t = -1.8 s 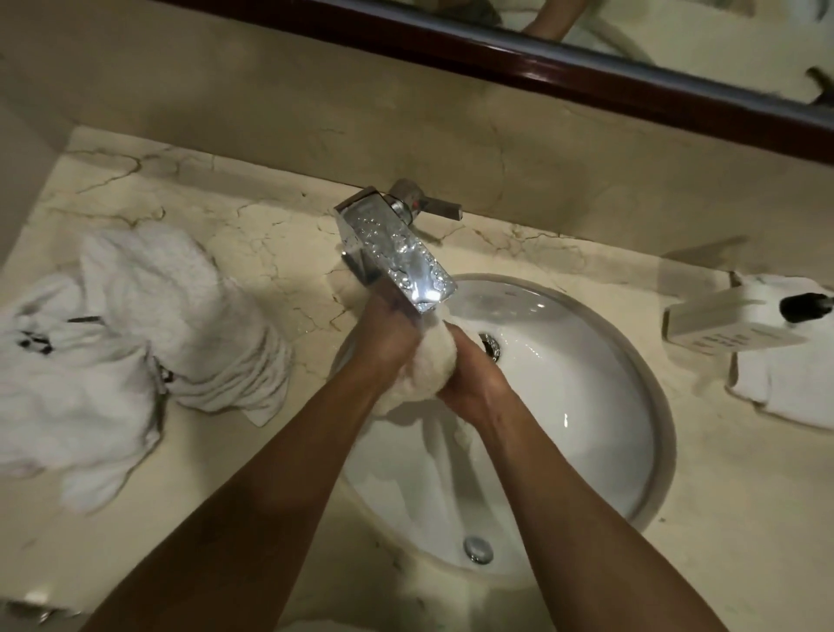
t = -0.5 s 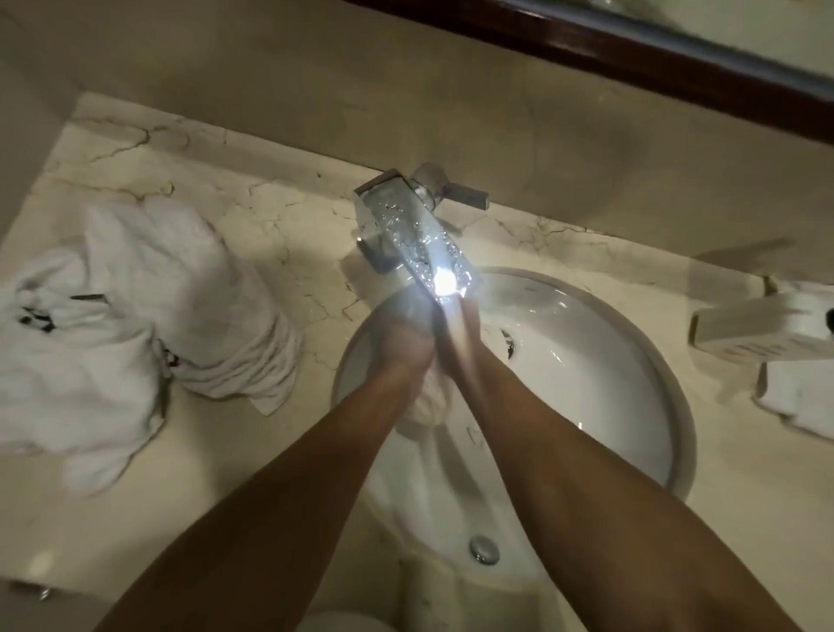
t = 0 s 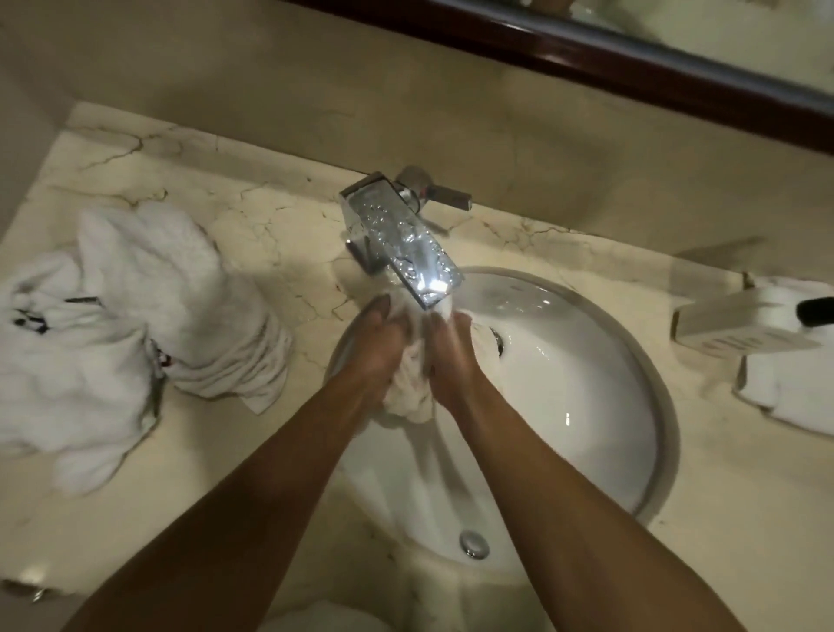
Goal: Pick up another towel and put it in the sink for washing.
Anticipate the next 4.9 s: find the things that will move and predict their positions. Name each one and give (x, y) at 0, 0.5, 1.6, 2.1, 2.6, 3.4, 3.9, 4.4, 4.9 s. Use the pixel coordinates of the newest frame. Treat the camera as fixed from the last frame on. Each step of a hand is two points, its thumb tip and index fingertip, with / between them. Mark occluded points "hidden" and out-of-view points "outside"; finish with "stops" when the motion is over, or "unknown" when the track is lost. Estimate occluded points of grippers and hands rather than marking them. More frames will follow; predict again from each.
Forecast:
white towel with flower emblem: (410, 371) (426, 384) (438, 396) (468, 364) (474, 365) (427, 368) (425, 381) (458, 387) (518, 442)
left hand: (409, 302)/(417, 295) (406, 326)/(418, 333) (432, 317)/(434, 325) (399, 314)/(412, 323) (407, 304)/(419, 308) (430, 304)/(439, 312) (522, 281)/(512, 252) (484, 247)/(464, 218) (490, 423)/(599, 321)
right hand: (421, 315)/(419, 322) (462, 357)/(431, 343) (431, 303)/(427, 314) (407, 317)/(394, 312) (414, 308)/(409, 316) (428, 306)/(416, 310) (413, 326)/(406, 333) (440, 356)/(451, 349) (486, 404)/(475, 331)

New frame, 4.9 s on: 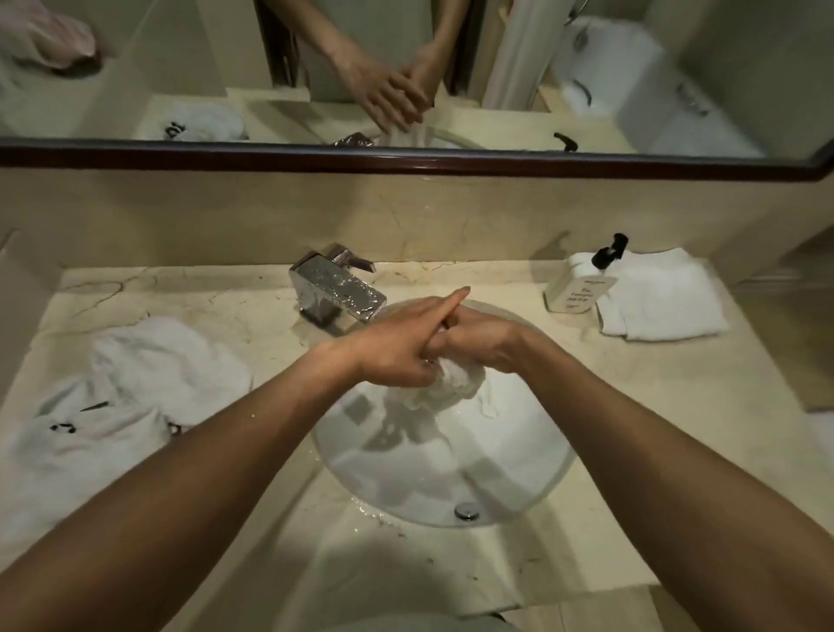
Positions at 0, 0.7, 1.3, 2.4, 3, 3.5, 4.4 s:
white towel with flower emblem: (450, 381) (461, 342) (487, 333) (450, 373) (434, 401) (419, 415) (428, 400)
left hand: (427, 372)/(465, 288) (448, 310)/(456, 287) (514, 332)/(497, 290) (430, 387)/(387, 407) (425, 367)/(445, 372) (428, 368)/(403, 381) (397, 351)/(428, 374)
right hand: (419, 359)/(401, 322) (468, 361)/(469, 340) (475, 279)/(479, 245) (451, 383)/(439, 363) (437, 369)/(427, 380) (420, 388)/(407, 407) (399, 412)/(407, 422)

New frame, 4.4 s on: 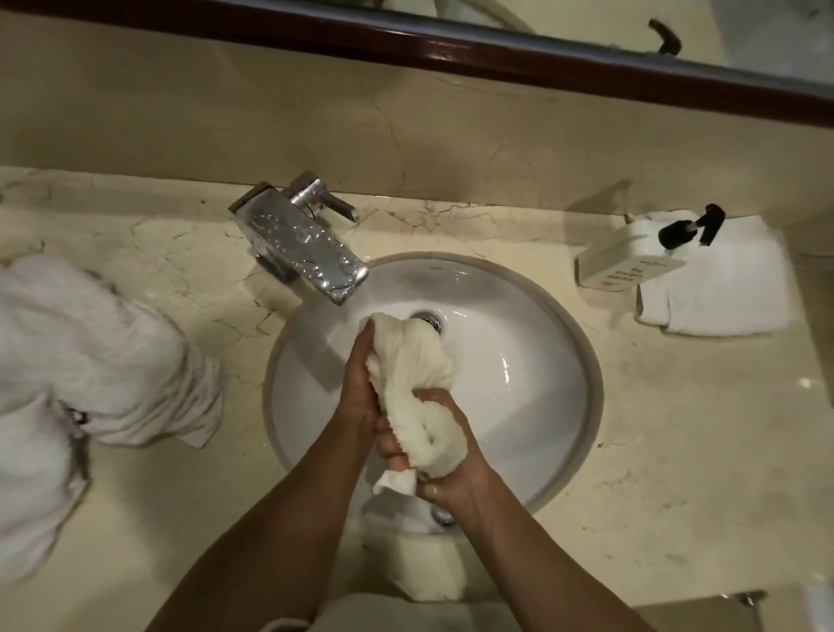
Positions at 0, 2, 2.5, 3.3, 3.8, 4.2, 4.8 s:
white towel with flower emblem: (414, 397) (397, 401) (409, 393) (405, 386) (388, 407) (410, 393) (413, 425)
left hand: (382, 325)/(419, 354) (405, 377)/(410, 398) (392, 372)/(371, 350) (382, 364)/(397, 379) unknown
right hand: (376, 419)/(385, 431) (397, 375)/(408, 349) (437, 363)/(425, 375) (424, 357)/(441, 343) (381, 403)/(395, 374) (415, 385)/(424, 360) (433, 426)/(455, 438)

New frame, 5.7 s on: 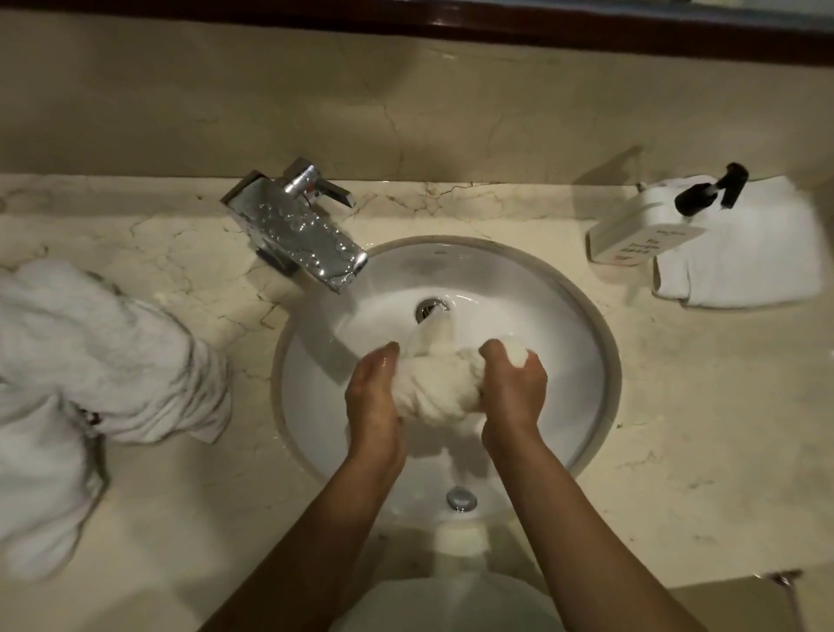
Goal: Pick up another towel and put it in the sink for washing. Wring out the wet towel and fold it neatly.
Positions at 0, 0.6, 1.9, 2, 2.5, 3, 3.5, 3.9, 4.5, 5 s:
white towel with flower emblem: (440, 382) (428, 381) (443, 384) (446, 382) (427, 375) (474, 357) (577, 374) (770, 477) outside outside
left hand: (403, 347)/(404, 348) (402, 343)/(406, 353) (416, 344)/(425, 348) (430, 341)/(416, 334) (450, 343)/(454, 374) (445, 325)/(458, 376) (564, 384)/(560, 349) (654, 397)/(672, 385) (826, 534)/outside outside
right hand: (487, 343)/(490, 350) (472, 341)/(482, 350) (476, 353)/(478, 371) (483, 352)/(489, 368) (436, 338)/(461, 313) (521, 309)/(532, 318) (612, 408)/(569, 419) outside outside outside

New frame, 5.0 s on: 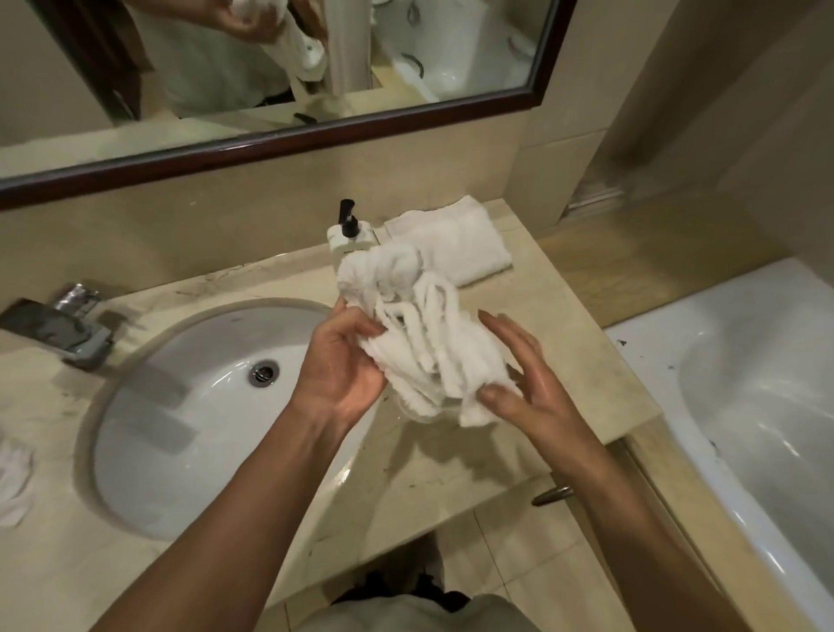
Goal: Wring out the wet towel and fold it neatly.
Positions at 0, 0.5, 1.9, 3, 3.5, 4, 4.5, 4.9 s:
white towel with flower emblem: (427, 336) (468, 318) (460, 356) (480, 362) (457, 400) (448, 374) (455, 307) (442, 355)
left hand: (387, 337)/(399, 274) (434, 334)/(451, 305) (465, 208)/(493, 206) (415, 334)/(407, 320) (442, 367)/(443, 377) (401, 359)/(398, 377) (403, 225)/(396, 246) (436, 253)/(449, 275)
right hand: (466, 392)/(471, 316) (544, 246)/(514, 234) (452, 326)/(496, 272) (570, 266)/(559, 313) (473, 380)/(486, 387) (493, 369)/(500, 368) (553, 218)/(536, 246) (439, 353)/(434, 327)

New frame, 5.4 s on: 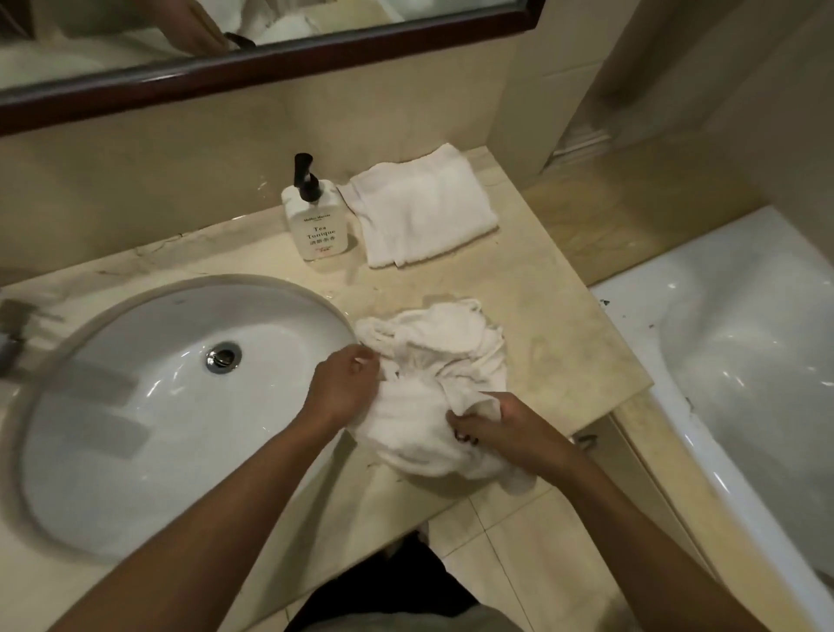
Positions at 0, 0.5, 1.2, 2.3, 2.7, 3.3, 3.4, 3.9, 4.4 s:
white towel with flower emblem: (430, 388) (426, 385) (432, 381) (420, 364) (416, 370) (418, 371) (406, 382) (402, 395) (406, 395)
left hand: (376, 352)/(378, 361) (375, 337)/(383, 331) (393, 332)/(416, 365) (373, 273)/(364, 284) (344, 283)/(362, 286) (354, 322)/(363, 323) (349, 322)/(362, 322) (370, 335)/(379, 336) (384, 340)/(387, 329)
right hand: (450, 414)/(445, 423) (442, 404)/(469, 365) (497, 361)/(507, 341) (394, 437)/(392, 409) (419, 413)/(425, 410) (379, 410)/(385, 410) (387, 374)/(392, 377) (382, 342)/(376, 346) (387, 328)/(384, 333)

